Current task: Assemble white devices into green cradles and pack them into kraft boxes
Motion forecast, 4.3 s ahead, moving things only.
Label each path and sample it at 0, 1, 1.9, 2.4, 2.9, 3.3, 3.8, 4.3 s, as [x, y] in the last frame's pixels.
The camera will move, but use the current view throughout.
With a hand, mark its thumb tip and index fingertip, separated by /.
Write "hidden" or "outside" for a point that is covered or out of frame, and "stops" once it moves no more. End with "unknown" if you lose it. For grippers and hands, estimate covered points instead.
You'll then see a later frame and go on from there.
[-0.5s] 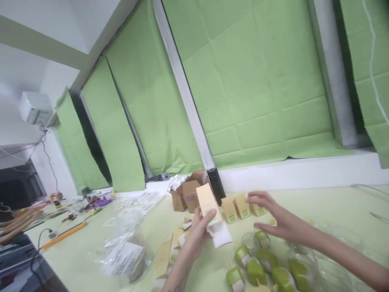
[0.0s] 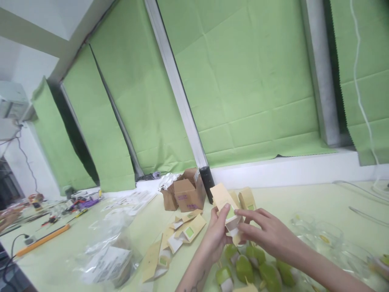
kraft box with green label: [225, 206] [230, 209] [259, 193] [256, 197] [253, 194] stops
kraft box with green label: [194, 229] [194, 229] [194, 229] [195, 230] [201, 220] [227, 201] [229, 203] [219, 202]
left hand: [228, 205]/[227, 206] [232, 205]/[232, 210] [227, 215]/[223, 204] [195, 244]/[195, 225] [202, 222]/[192, 206] [230, 192]/[233, 190] [239, 200]/[239, 199] [236, 199]/[240, 198]
right hand: [248, 231]/[239, 232] [250, 227]/[243, 227] [256, 203]/[254, 189] [256, 193]/[256, 189] [258, 196]/[252, 188] [254, 228]/[235, 218] [258, 242]/[236, 230] [249, 227]/[241, 220]

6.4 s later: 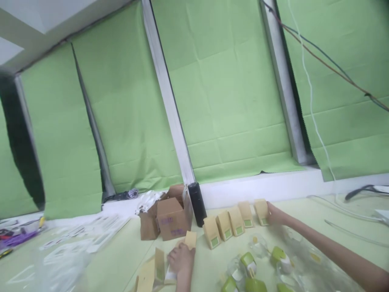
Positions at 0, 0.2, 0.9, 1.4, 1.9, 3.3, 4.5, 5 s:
kraft box with green label: [187, 244] [186, 242] [225, 220] [236, 227] [237, 225] [278, 212] stops
kraft box with green label: [158, 266] [158, 266] [158, 266] [158, 266] [158, 266] [171, 235] [237, 219] [234, 215]
right hand: [259, 203]/[258, 200] [259, 199]/[260, 192] [256, 249]/[235, 253] [261, 248]/[254, 252] [257, 250]/[254, 244] [278, 193]/[280, 180] [256, 239]/[251, 228] [255, 231]/[251, 210]

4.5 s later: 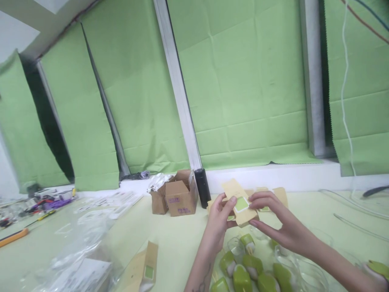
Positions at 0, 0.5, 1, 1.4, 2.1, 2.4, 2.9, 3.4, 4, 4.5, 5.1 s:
kraft box with green label: [239, 202] [237, 198] [209, 220] stops
kraft box with green label: [142, 268] [142, 268] [142, 268] [167, 250] [239, 199] [240, 200] [214, 199] [198, 245] [194, 246] [193, 248] [193, 249]
green and white device: [228, 263] [228, 263] [228, 263] [228, 263] [228, 263] [228, 263] [228, 263] [226, 262] [239, 227] [235, 240] [231, 232]
left hand: [236, 197]/[238, 196] [232, 198]/[227, 189] [204, 211]/[201, 208] unknown
right hand: [256, 221]/[252, 212] [255, 215]/[254, 196] [262, 212]/[259, 192] [259, 221]/[254, 199] [250, 240]/[238, 238] [252, 231]/[250, 231] [260, 219]/[257, 204] [229, 280]/[224, 257] [232, 232]/[234, 229] [228, 244]/[228, 236] [222, 241]/[224, 235]

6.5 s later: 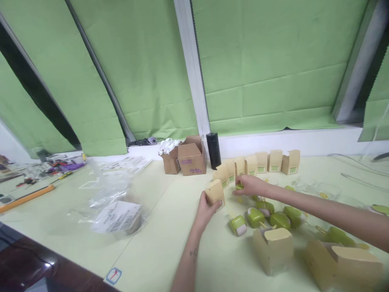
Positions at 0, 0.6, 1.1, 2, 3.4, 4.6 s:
kraft box with green label: [221, 176] [221, 176] [221, 176] [221, 176] [221, 176] [217, 197]
kraft box with green label: [215, 194] [215, 194] [221, 197] [225, 202] [223, 203] [195, 192]
green and white device: [239, 187] [238, 190] [239, 184] [222, 186] hidden hidden
left hand: [221, 202]/[213, 192] [221, 201]/[213, 192] [223, 207]/[213, 193] [226, 208]/[213, 193] [222, 202]/[219, 192] [221, 198]/[209, 187]
right hand: [235, 188]/[236, 185] [233, 193]/[232, 188] [232, 188]/[232, 182] [220, 196]/[216, 184] [217, 189]/[217, 186] [238, 235]/[240, 221]

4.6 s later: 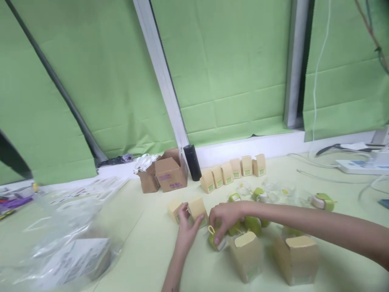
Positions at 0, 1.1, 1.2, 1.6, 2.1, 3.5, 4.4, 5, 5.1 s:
green and white device: [216, 239] [239, 176] [239, 178] [235, 174] [236, 176] [236, 177] [233, 178] stops
right hand: [217, 251]/[218, 235] [234, 176]/[232, 174] [235, 176]/[234, 175] [232, 174]/[230, 171] [234, 178]/[231, 175] [234, 178]/[232, 176] [231, 178]/[230, 175] stops

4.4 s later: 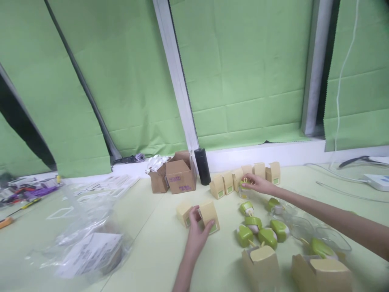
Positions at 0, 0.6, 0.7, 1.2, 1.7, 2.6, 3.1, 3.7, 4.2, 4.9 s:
kraft box with green label: [209, 217] [210, 218] [209, 218] [216, 223] [217, 227] [215, 222] [215, 222] [209, 225] [205, 215] [205, 215]
green and white device: [245, 184] [245, 186] [245, 186] [235, 185] [213, 213] hidden hidden hidden hidden hidden
green and white device: [246, 208] [246, 208] [246, 208] [246, 208] [246, 208] [246, 208] [246, 208] [246, 208] [246, 196] [338, 225]
left hand: [211, 219]/[199, 208] [210, 219]/[198, 209] [210, 219]/[199, 208] [217, 228]/[206, 211] [215, 225]/[205, 211] [216, 225]/[203, 210] [216, 224]/[205, 208] [208, 224]/[204, 215] outside/[255, 250] [255, 278]/[255, 245]
right hand: [243, 184]/[241, 182] [242, 187]/[241, 184] [242, 187]/[241, 185] [232, 192]/[229, 182] [218, 220]/[211, 210] [209, 211]/[207, 212] [208, 210]/[207, 211] [226, 199]/[224, 197] [238, 194]/[238, 193] [336, 232]/[324, 216]

